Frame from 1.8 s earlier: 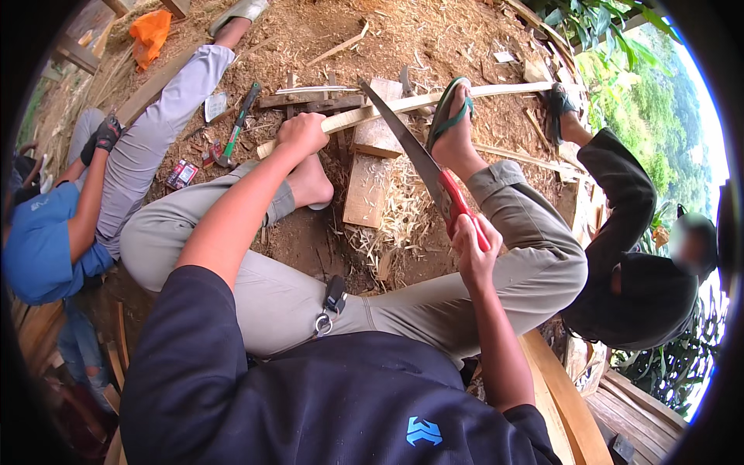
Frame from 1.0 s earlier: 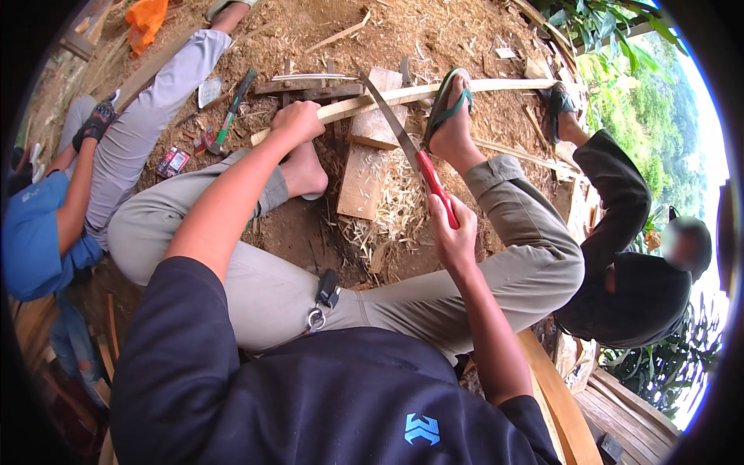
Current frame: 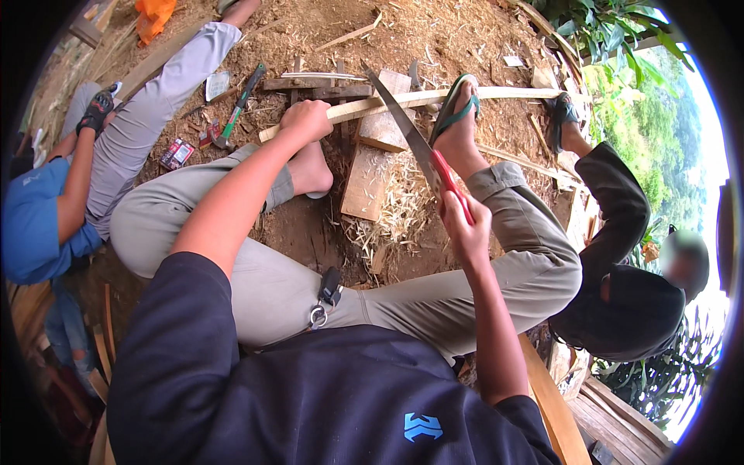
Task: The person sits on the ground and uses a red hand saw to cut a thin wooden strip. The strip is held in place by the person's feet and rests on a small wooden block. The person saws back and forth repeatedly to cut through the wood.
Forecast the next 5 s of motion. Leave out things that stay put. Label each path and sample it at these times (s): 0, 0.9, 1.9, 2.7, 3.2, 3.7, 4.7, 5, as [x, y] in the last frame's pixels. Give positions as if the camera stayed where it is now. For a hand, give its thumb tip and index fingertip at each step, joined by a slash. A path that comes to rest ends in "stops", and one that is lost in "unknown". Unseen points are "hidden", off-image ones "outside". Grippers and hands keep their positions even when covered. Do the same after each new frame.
red-handled hand saw: [423, 151] [428, 161] [435, 166] [437, 166] [426, 157] [424, 143] [439, 166] [431, 161]
long thin wooden strip: [412, 99] [407, 98] [412, 100] [412, 98] [413, 98] [428, 99] [414, 96] [421, 96]
right hand: [449, 194]/[446, 213] [459, 205]/[453, 225] [468, 215]/[459, 232] [472, 215]/[463, 235] [450, 199]/[446, 219] [449, 185]/[444, 205] [473, 214]/[462, 231] [452, 204]/[445, 223]

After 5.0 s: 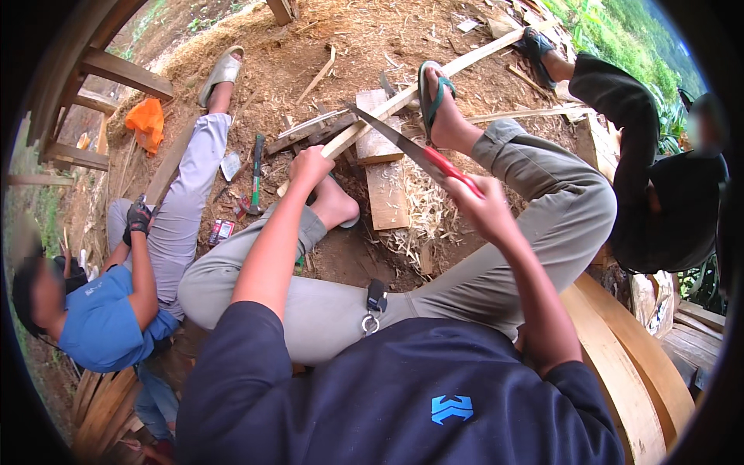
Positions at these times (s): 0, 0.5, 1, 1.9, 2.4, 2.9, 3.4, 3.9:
left hand: [328, 162]/[327, 153] [326, 162]/[324, 155] [328, 160]/[329, 154] [344, 158]/[342, 157] [329, 159]/[330, 155] [330, 160]/[331, 155] [328, 159]/[330, 149] [323, 163]/[322, 155]
right hand: [452, 183]/[456, 204] [467, 181]/[470, 202] [479, 168]/[484, 192] [479, 146]/[488, 174] [489, 168]/[499, 187] [464, 158]/[464, 174] [440, 167]/[442, 175] [461, 177]/[459, 190]

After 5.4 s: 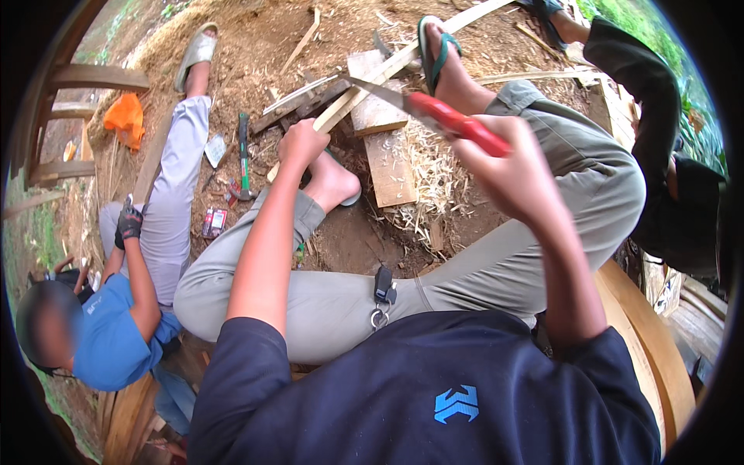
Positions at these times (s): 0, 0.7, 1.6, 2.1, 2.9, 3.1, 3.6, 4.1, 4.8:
red-handled hand saw: [413, 107] [404, 101] [436, 107] [412, 96] [400, 99] [422, 102] [385, 105] [402, 119] [374, 114]
long thin wooden strip: [389, 66] [390, 66] [392, 61] [404, 57] [405, 56] [399, 60] [397, 61] [394, 62] [391, 63]
right hand: [460, 142]/[461, 147] [446, 129]/[447, 136] [483, 144]/[475, 152] [451, 127]/[452, 138] [449, 138]/[453, 146] [485, 137]/[484, 147] [445, 119]/[446, 132] [491, 144]/[484, 154] [439, 134]/[441, 143]

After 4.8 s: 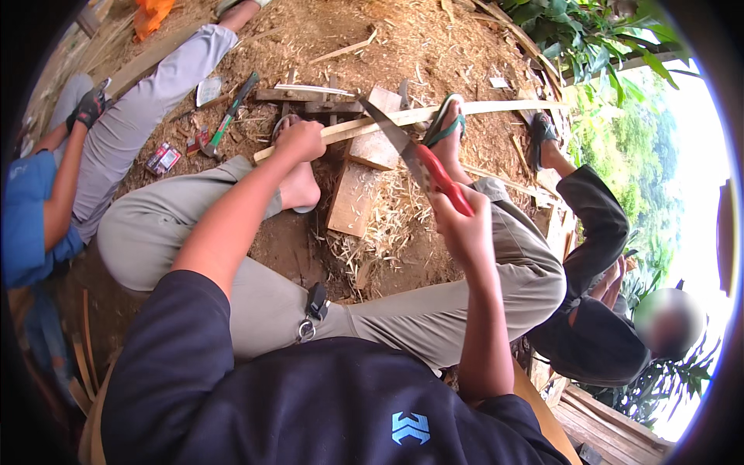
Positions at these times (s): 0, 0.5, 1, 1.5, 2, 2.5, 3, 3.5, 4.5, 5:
red-handled hand saw: [413, 155] [449, 188] [495, 231] [422, 159] [369, 134] stops
left hand: [314, 140]/[315, 136] [317, 140]/[318, 135] [321, 140]/[320, 135] [323, 141]/[321, 130] [320, 140]/[340, 97] [313, 140]/[345, 111] [317, 142]/[350, 110] [321, 144]/[356, 112] stops
right hand: [440, 195]/[435, 203] [497, 231]/[488, 241] [522, 284]/[513, 283] [398, 225]/[415, 225] [356, 199]/[362, 189] [411, 183]/[413, 153] [476, 117]/[457, 107] [470, 117]/[454, 107] [473, 117]/[458, 107] [482, 121]/[460, 110]

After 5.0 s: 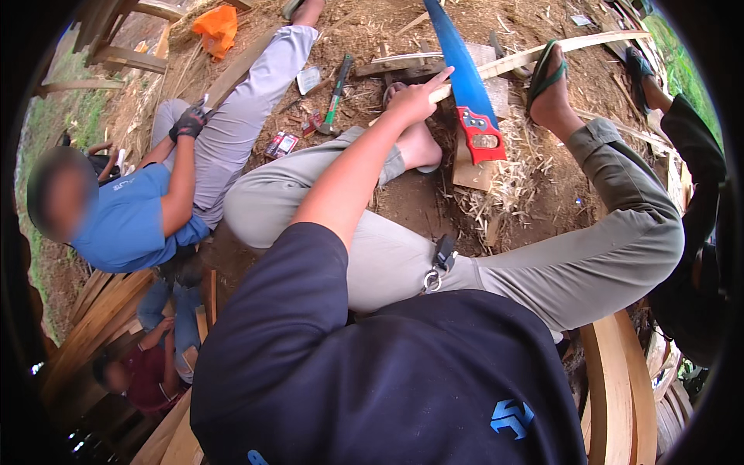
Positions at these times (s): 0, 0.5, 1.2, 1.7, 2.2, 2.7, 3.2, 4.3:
red-handled hand saw: [467, 86] [467, 86] [471, 79] [522, 99] [536, 110] [538, 121] [531, 121] [524, 102]
left hand: [428, 106]/[451, 71] [419, 102]/[445, 68] [427, 110]/[424, 92] [442, 105]/[425, 99] [444, 105]/[429, 97] [446, 103]/[432, 100] [447, 102]/[434, 94] [428, 100]/[426, 95]
right hand: [565, 51]/[542, 44] [497, 167]/[500, 131] [486, 138]/[489, 130] [562, 135]/[563, 152] [584, 150]/[585, 164] [589, 166]/[591, 187] [569, 151]/[572, 166] [568, 131]/[569, 144]

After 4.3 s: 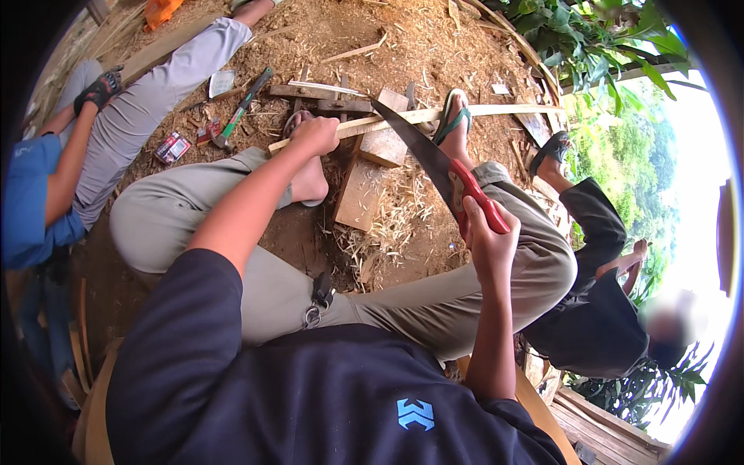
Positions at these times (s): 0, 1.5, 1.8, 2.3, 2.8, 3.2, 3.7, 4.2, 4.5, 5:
red-handled hand saw: [439, 170] [418, 163] [453, 186] [467, 189] [415, 155] [424, 160] [422, 156] [422, 157] [442, 186] [418, 168]
right hand: [468, 197]/[465, 208] [438, 198]/[437, 202] [488, 219]/[486, 226] [514, 220]/[514, 234] [437, 188]/[434, 190] [453, 200]/[450, 202] [447, 195]/[444, 197] [443, 191]/[441, 191] [464, 224]/[460, 222] [428, 205]/[431, 212]

